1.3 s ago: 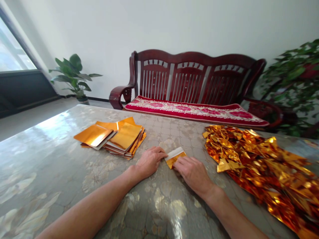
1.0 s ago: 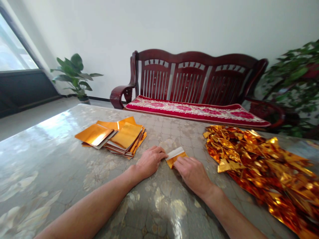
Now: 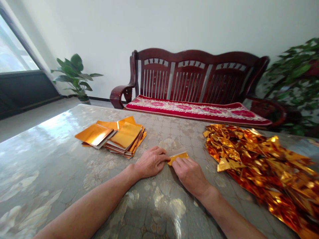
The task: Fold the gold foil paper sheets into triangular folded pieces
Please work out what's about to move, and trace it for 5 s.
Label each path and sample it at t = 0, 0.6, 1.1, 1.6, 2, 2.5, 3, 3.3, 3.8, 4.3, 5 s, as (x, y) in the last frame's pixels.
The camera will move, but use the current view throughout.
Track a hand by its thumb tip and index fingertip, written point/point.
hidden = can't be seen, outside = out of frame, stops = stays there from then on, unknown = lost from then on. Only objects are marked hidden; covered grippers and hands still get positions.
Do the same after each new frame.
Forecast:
right hand: (177, 165)/(176, 168) (177, 165)/(176, 166) (174, 159)/(176, 163) (177, 157)/(178, 163) (177, 157)/(177, 163) (176, 157)/(177, 162) (177, 157)/(178, 162) (178, 157)/(178, 162) (177, 157)/(178, 163) (177, 158)/(178, 163) (176, 162)/(176, 166)

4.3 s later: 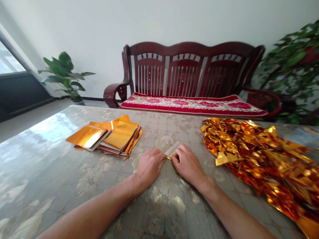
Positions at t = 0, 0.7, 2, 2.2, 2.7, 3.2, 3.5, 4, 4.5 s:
left hand: (162, 159)/(167, 160) (163, 158)/(166, 159) (152, 152)/(161, 152) (152, 152)/(162, 153) (168, 166)/(169, 161) (157, 161)/(162, 159) (157, 166)/(161, 163) (160, 171)/(161, 167) (161, 155)/(159, 161)
right hand: (175, 155)/(176, 160) (173, 160)/(174, 163) (194, 154)/(187, 144) (188, 159)/(175, 155) (174, 158)/(172, 160) (175, 161)/(171, 161) (175, 167)/(172, 168) (176, 165)/(175, 168) (178, 159)/(175, 162)

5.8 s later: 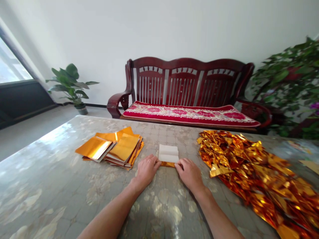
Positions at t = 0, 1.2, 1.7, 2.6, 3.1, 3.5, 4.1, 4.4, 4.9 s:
left hand: (160, 162)/(157, 166) (159, 163)/(156, 166) (160, 163)/(162, 160) (163, 173)/(166, 171) (162, 175)/(168, 174) (166, 171)/(171, 170) (165, 170)/(167, 169) (167, 170)/(170, 170) (170, 171)/(173, 169)
right hand: (177, 163)/(179, 168) (176, 164)/(180, 168) (176, 164)/(180, 167) (180, 162)/(183, 156) (178, 164)/(180, 164) (180, 163)/(179, 156) (174, 165)/(176, 167) stops

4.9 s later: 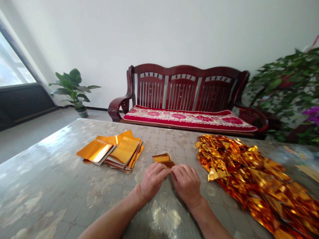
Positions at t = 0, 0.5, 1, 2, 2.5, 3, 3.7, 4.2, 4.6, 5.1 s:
left hand: (168, 174)/(172, 172) (164, 169)/(164, 173) (162, 168)/(161, 172) (160, 169)/(158, 171) (161, 169)/(157, 170) (160, 170)/(157, 167) (163, 180)/(165, 178) (157, 179)/(159, 178) (159, 175)/(159, 175) (160, 174)/(161, 174)
right hand: (173, 170)/(173, 172) (174, 171)/(172, 173) (175, 170)/(175, 174) (176, 170)/(176, 172) (177, 171)/(175, 171) (176, 171)/(175, 171) (175, 175)/(170, 176) (178, 173)/(176, 176) stops

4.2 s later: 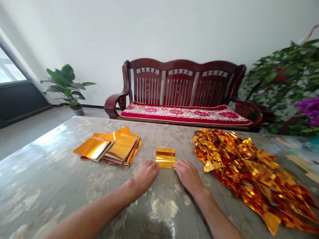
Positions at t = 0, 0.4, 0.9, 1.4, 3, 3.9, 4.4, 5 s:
left hand: (156, 172)/(157, 172) (157, 169)/(158, 169) (158, 168)/(159, 168) (158, 163)/(161, 164) unknown
right hand: (176, 167)/(174, 169) (175, 166)/(175, 169) (176, 165)/(176, 170) (178, 161)/(176, 164) (182, 156)/(179, 156) (177, 161)/(174, 159) (173, 167)/(172, 169) (176, 166)/(175, 169)

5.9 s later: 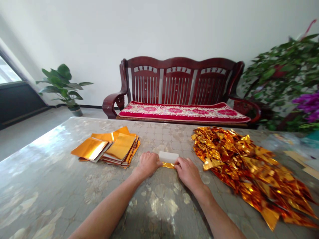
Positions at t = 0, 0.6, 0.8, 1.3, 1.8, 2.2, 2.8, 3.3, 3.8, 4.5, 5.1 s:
left hand: (161, 163)/(156, 162) (165, 170)/(166, 171) (163, 172)/(166, 170) (156, 173)/(161, 165) (152, 163)/(157, 158) (150, 163)/(155, 155) (161, 167)/(163, 169) (154, 163)/(154, 158) (156, 163)/(156, 165) (163, 170)/(160, 174) (163, 179)/(161, 175)
right hand: (177, 164)/(176, 166) (173, 166)/(172, 168) (171, 169)/(169, 170) (181, 165)/(178, 171) (175, 167)/(171, 169) (170, 168)/(167, 164) (170, 165)/(168, 167) (171, 166)/(169, 165) (171, 166)/(168, 165) (171, 173)/(167, 175) (167, 172)/(163, 175)

